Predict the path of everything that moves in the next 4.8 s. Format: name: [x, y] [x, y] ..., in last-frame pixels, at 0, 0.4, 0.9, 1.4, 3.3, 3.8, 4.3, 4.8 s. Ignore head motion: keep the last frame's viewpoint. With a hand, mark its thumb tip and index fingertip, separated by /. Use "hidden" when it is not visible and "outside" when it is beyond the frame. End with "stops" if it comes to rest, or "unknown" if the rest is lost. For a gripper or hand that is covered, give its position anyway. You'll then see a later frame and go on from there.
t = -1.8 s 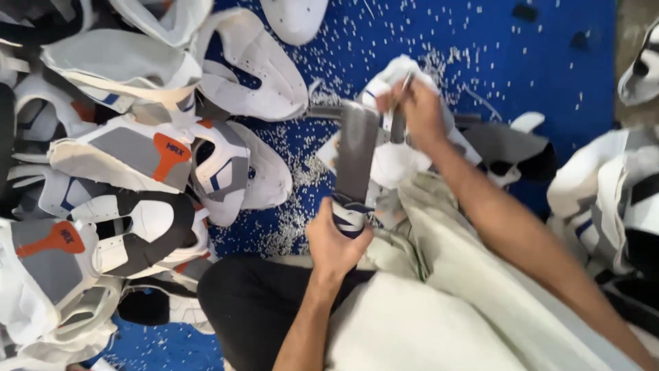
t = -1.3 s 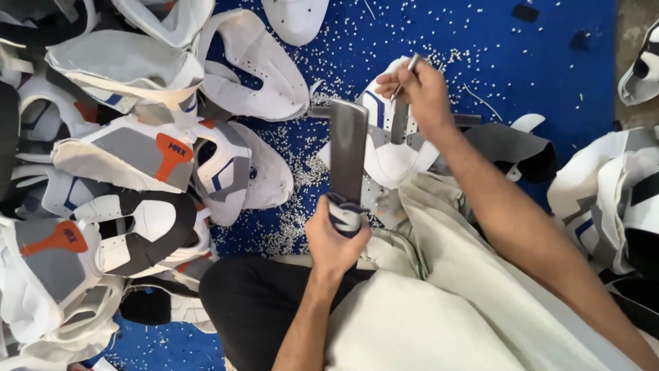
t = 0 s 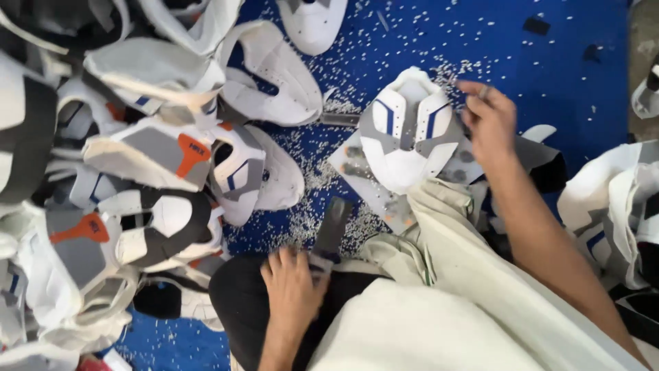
flat metal striking bar with wrapped handle: [329, 235] [336, 228] [344, 219] [352, 210] [352, 210] [352, 210] [352, 210] [355, 205]
thin metal hole punch: [482, 95] [484, 129] hidden hidden hidden hidden hidden hidden
white and grey shoe upper with blue stripes: [409, 132] [421, 83] hidden hidden hidden hidden hidden hidden
white square cutting board: [396, 185] [396, 185] [423, 154] [436, 154] [424, 160] stops
long dark metal strip: [345, 120] [345, 120] [345, 120] [413, 128] [407, 122] stops
black and white shoe upper: hidden hidden outside outside [615, 80] [399, 136] [454, 91] [423, 132]
left hand: [325, 274]/[304, 249] [384, 104]/[363, 87] [367, 163]/[346, 139] [371, 159]/[362, 124] [342, 199]/[334, 183] [389, 156]/[371, 130] [409, 99]/[411, 72] [388, 177]/[410, 157]
right hand: [472, 94]/[464, 89] [461, 126]/[460, 112] [473, 169]/[483, 150] [477, 154]/[486, 139] [620, 86]/[631, 73] [427, 186]/[428, 174] [486, 95]/[520, 58] [468, 155]/[445, 125]

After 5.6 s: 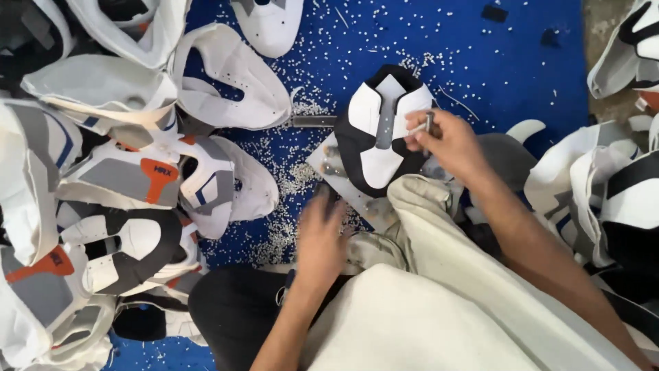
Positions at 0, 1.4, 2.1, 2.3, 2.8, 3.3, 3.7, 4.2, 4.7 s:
flat metal striking bar with wrapped handle: [325, 206] [336, 184] [349, 177] [314, 268] [340, 227] [326, 257] [343, 166] [354, 183] [239, 307]
thin metal hole punch: [428, 124] [402, 116] [406, 107] [399, 113] [401, 109] [409, 95] [418, 85] [433, 78] [371, 122]
left hand: [348, 234]/[340, 203] [359, 240]/[337, 230] [368, 235]/[343, 220] [363, 224]/[342, 216] [372, 220]/[350, 205] [369, 224]/[346, 214] [365, 229]/[339, 218] [359, 233]/[340, 216] [331, 284]/[280, 262]
right hand: [417, 135]/[410, 130] [399, 111]/[392, 118] [399, 106]/[393, 114] [395, 119]/[385, 120] [395, 111]/[390, 112] [402, 93]/[400, 102] [424, 68]/[415, 79] [434, 69]/[425, 78] [366, 121]/[361, 124]

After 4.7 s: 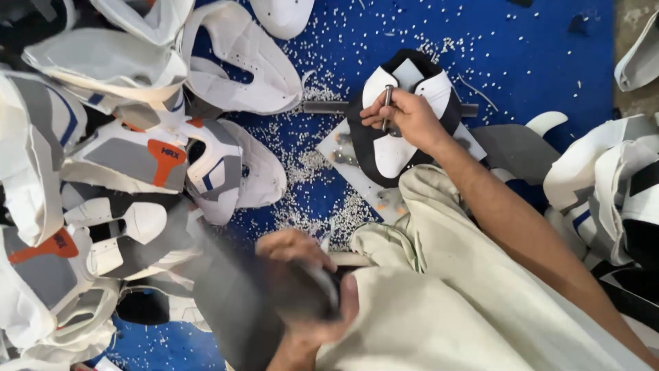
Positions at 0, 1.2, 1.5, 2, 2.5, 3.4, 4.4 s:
flat metal striking bar with wrapped handle: [252, 294] [347, 168] [334, 233] [344, 198] [334, 212] [323, 211] hidden
thin metal hole punch: [387, 107] [392, 97] [389, 94] [385, 98] [389, 84] [465, 64] hidden
black and white shoe upper: [402, 118] [402, 118] [402, 118] [402, 118] [402, 118] [402, 118] [337, 203]
left hand: [350, 273]/[298, 249] [363, 217]/[342, 208] [365, 215]/[345, 204] [363, 205]/[341, 193] [364, 202]/[348, 191] [330, 262]/[302, 249] [315, 201]/[294, 177]
right hand: [381, 107]/[376, 110] [389, 95]/[382, 96] [386, 101]/[375, 99] [386, 105]/[374, 100] [380, 88]/[376, 83] [463, 53]/[451, 55] outside

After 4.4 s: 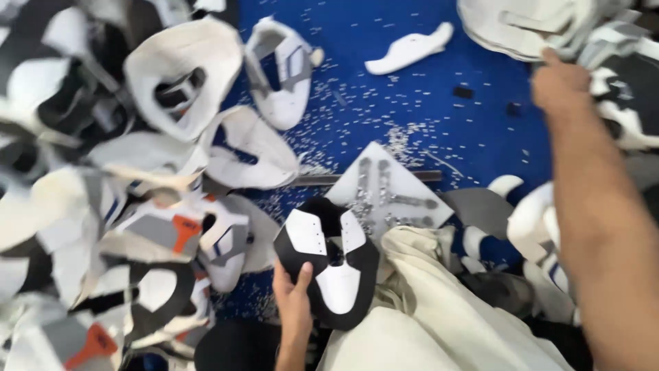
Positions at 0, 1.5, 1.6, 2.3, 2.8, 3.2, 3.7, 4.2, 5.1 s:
flat metal striking bar with wrapped handle: hidden hidden hidden hidden [317, 263] [318, 254] [318, 243] [302, 260] [318, 236]
thin metal hole punch: hidden [450, 156] [398, 185] [428, 171] [420, 173] [414, 174] [407, 175] [382, 178] [383, 173]
black and white shoe upper: [329, 263] hidden hidden [92, 294] stops
white and grey shoe upper with blue stripes: hidden [375, 180] [357, 214] [353, 225] [368, 124] [374, 183] stops
left hand: [310, 262]/[292, 240] [348, 241]/[316, 207] [344, 231]/[325, 202] [326, 241]/[326, 212] [350, 152]/[360, 124] [358, 238]/[376, 215] [342, 287]/[332, 254] [323, 314]/[297, 280] [357, 286]/[331, 276]
right hand: [544, 83]/[545, 74] [424, 163]/[433, 154] [391, 189]/[393, 180] [419, 190]/[394, 170] [399, 126]/[383, 102] [410, 231]/[388, 204] [399, 187]/[392, 182] [377, 183]/[375, 184] [379, 172]/[376, 177]

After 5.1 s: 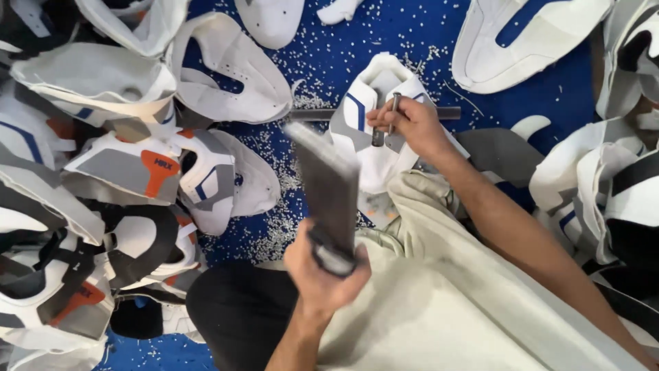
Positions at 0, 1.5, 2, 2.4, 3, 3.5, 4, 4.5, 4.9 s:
flat metal striking bar with wrapped handle: [329, 196] [344, 163] [356, 163] [325, 252] [292, 202] [335, 175] [263, 348] [254, 327] [325, 172]
thin metal hole punch: [393, 111] [408, 79] [419, 73] [397, 92] [366, 116] [366, 116] [366, 116] [367, 102] [376, 86]
left hand: [364, 245]/[335, 234] [365, 223]/[343, 211] [367, 215]/[348, 202] [361, 207]/[341, 199] [336, 245]/[310, 238] [350, 224]/[331, 212] [335, 280]/[313, 270] [344, 238]/[318, 235] [353, 226]/[327, 216]
right hand: [389, 110]/[385, 115] [403, 78]/[397, 83] [410, 72]/[403, 77] [383, 93]/[386, 93] [360, 121]/[354, 122] [368, 129]/[362, 126] [361, 117]/[359, 121] [360, 102]/[357, 106] [370, 88]/[363, 92]

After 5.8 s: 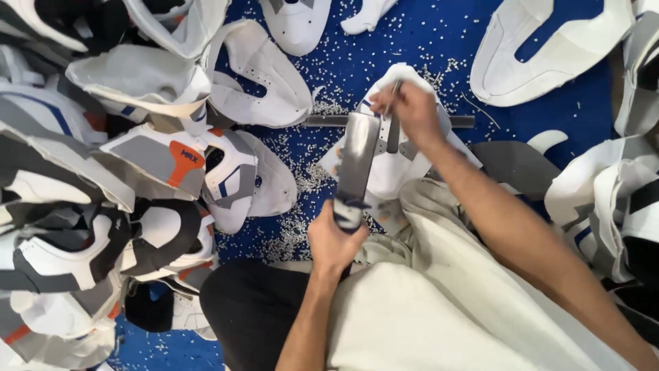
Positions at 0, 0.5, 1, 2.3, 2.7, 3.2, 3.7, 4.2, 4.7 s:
flat metal striking bar with wrapped handle: [355, 167] [365, 144] [342, 224] [342, 224] [342, 224] [342, 224] [342, 224] [342, 224] hidden
thin metal hole punch: [391, 98] [428, 106] [460, 114] hidden [463, 147] hidden hidden hidden hidden
white square cutting board: [391, 177] [391, 177] [391, 177] [391, 177] [391, 177] [391, 177] [391, 177] [411, 168] [393, 183]
long dark metal strip: [389, 122] [389, 122] [389, 122] [389, 122] [389, 122] [389, 122] [389, 122] [400, 131] [334, 128]
white shoe upper with blue stripes and orange heel: [546, 43] [546, 43] [546, 43] [411, 86] [393, 151] [404, 62] [394, 139] [393, 134] [396, 130]
left hand: [364, 217]/[346, 208] [362, 209]/[340, 193] [344, 178]/[320, 165] [384, 178]/[369, 142] [359, 174]/[313, 138] [363, 105]/[385, 75] [363, 194]/[370, 162] [343, 146]/[334, 138] [377, 176]/[386, 148]
right hand: [389, 91]/[383, 93] [381, 108]/[374, 94] [449, 110]/[444, 101] [468, 124]/[478, 111] [441, 160]/[439, 138] [438, 68]/[428, 46] [452, 161]/[441, 141] [477, 144]/[476, 128] [435, 158]/[426, 126]

